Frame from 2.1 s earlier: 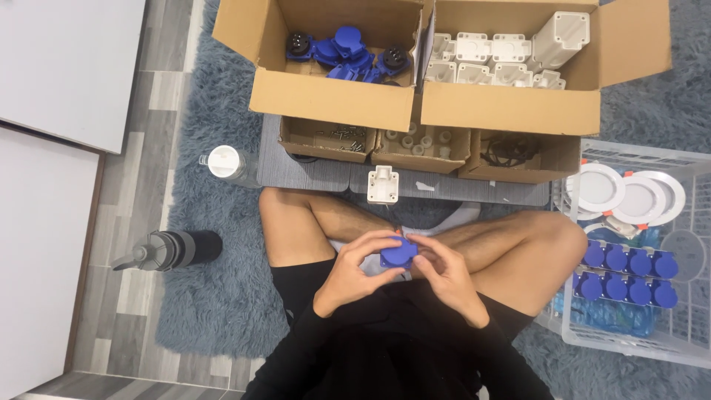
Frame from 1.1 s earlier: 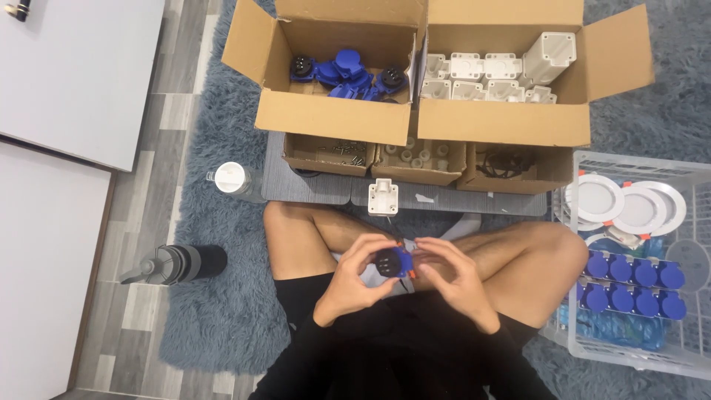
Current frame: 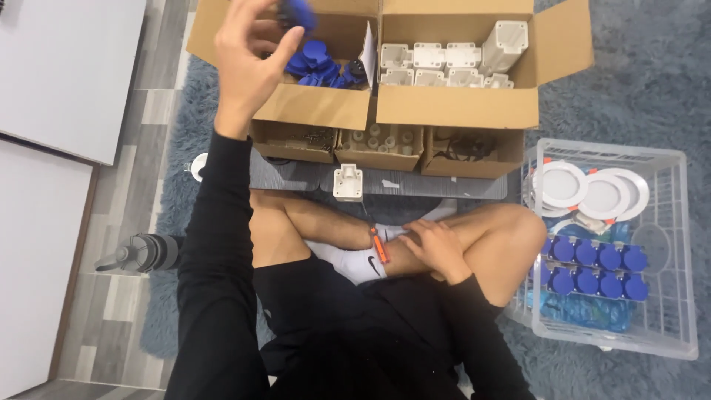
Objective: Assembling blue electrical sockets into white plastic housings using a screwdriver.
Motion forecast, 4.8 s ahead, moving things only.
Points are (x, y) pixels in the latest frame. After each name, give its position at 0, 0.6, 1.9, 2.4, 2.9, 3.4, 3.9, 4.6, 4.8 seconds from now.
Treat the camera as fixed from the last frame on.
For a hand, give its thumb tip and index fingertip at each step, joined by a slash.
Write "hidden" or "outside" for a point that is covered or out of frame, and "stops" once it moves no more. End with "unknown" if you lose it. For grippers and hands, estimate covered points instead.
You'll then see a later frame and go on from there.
blue socket with black terminal: (295, 14) (346, 80) stops
left hand: (300, 33)/outside (346, 188)/(331, 155) (362, 199)/(339, 171) (361, 203)/(340, 174) (361, 205)/(343, 176) stops
right hand: (404, 236)/(408, 227) (401, 236)/(402, 228) (383, 203)/(382, 189) (376, 198)/(372, 195) (360, 191)/(358, 189) (360, 191)/(357, 194) stops

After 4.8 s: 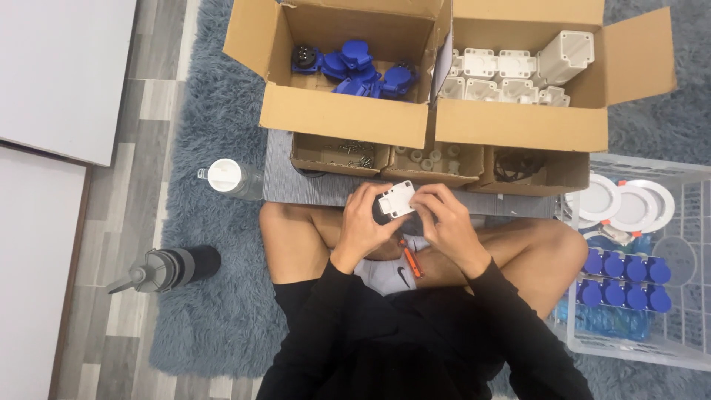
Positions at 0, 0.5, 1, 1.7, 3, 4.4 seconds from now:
right hand: (416, 202)/(411, 208) (413, 201)/(410, 206) (416, 202)/(412, 204) (415, 201)/(411, 206) (398, 192)/(394, 193) (399, 192)/(393, 195)

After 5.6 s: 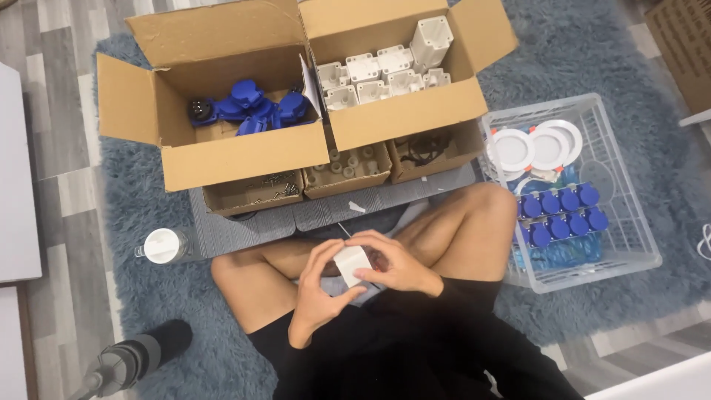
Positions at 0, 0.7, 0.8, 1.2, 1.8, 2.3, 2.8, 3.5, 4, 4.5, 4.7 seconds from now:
left hand: (365, 290)/(343, 245) (342, 282)/(335, 245) (345, 280)/(334, 246) (353, 294)/(334, 244) (350, 289)/(339, 256) (350, 288)/(337, 251) (349, 288)/(339, 252) (351, 289)/(337, 252) (346, 284)/(336, 248) (341, 283)/(335, 248) (349, 289)/(335, 247)
right hand: (358, 274)/(348, 244) (364, 280)/(347, 245) (366, 284)/(347, 252) (362, 273)/(350, 236) (362, 270)/(348, 235) (363, 270)/(349, 230) (365, 277)/(349, 234) stops

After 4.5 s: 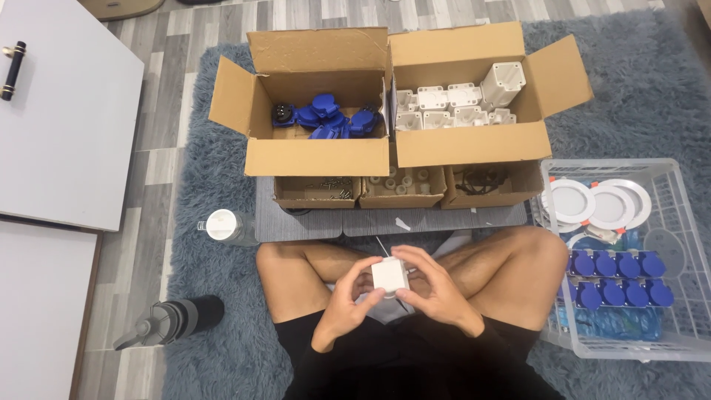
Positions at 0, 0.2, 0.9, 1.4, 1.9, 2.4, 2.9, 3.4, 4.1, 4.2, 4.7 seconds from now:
white plastic housing: (389, 276) (391, 277) (388, 279) (386, 276) (511, 103) (511, 104) (506, 107) stops
left hand: (381, 295)/(381, 261) (388, 302)/(382, 259) (377, 291)/(382, 261) (388, 304)/(375, 256) (375, 284)/(371, 262) (371, 283)/(369, 266) (372, 282)/(369, 265) (403, 281)/(398, 257) (421, 276)/(414, 259) (421, 275)/(414, 258) (428, 275)/(421, 260)
right hand: (397, 294)/(392, 254) (402, 292)/(395, 252) (397, 296)/(391, 259) (400, 289)/(394, 251) (520, 117)/(534, 79) (503, 113)/(519, 84) (553, 133)/(570, 111) (678, 278)/(686, 270) (604, 296)/(617, 289) (601, 293)/(611, 285) (589, 302)/(607, 276)

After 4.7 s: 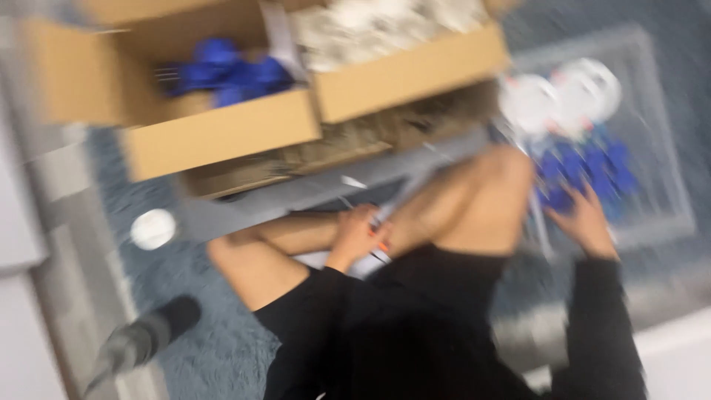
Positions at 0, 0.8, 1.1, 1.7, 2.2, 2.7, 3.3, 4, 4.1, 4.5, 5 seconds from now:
assembled blue socket in white housing: hidden hidden hidden (522, 177) (302, 208) stops
left hand: (388, 225)/(378, 210) (383, 228)/(374, 213) (379, 228)/(369, 213) (377, 240)/(376, 217) (294, 214)/(293, 197) (298, 206)/(292, 201) (293, 210)/(284, 201) (293, 207)/(286, 194) (297, 202)/(285, 194) (310, 199)/(286, 201) (299, 201)/(288, 193)
right hand: (546, 213)/(562, 184) (537, 202)/(554, 193) (517, 199)/(528, 190) (541, 189)/(546, 173) (322, 211)/(318, 191) (320, 206)/(316, 187) stops

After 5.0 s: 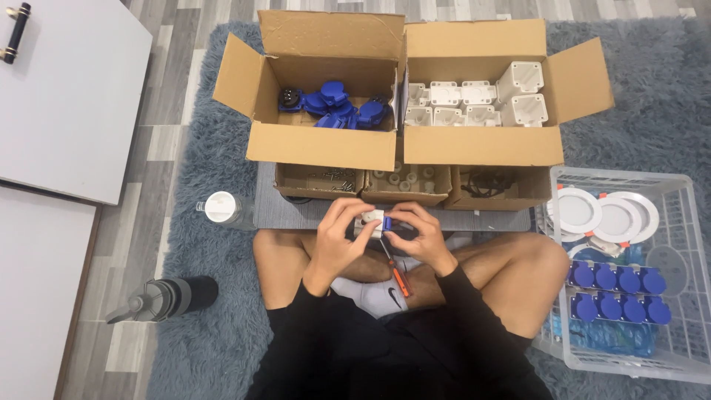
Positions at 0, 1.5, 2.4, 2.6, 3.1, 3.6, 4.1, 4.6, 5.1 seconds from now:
orange-handled screwdriver: (396, 274) (391, 269) (462, 247) (461, 244) (461, 242) (460, 246) (458, 246) (458, 240) (461, 241)
left hand: (378, 220)/(374, 210) (380, 232)/(376, 212) (384, 234)/(380, 211) stops
right hand: (385, 233)/(388, 216) (383, 300)/(380, 275) (508, 249)/(498, 242) (509, 245)/(497, 239) (506, 240)/(496, 235) (491, 245)/(484, 239) (493, 232)/(477, 232) (480, 247)/(479, 230) (486, 245)/(485, 235)

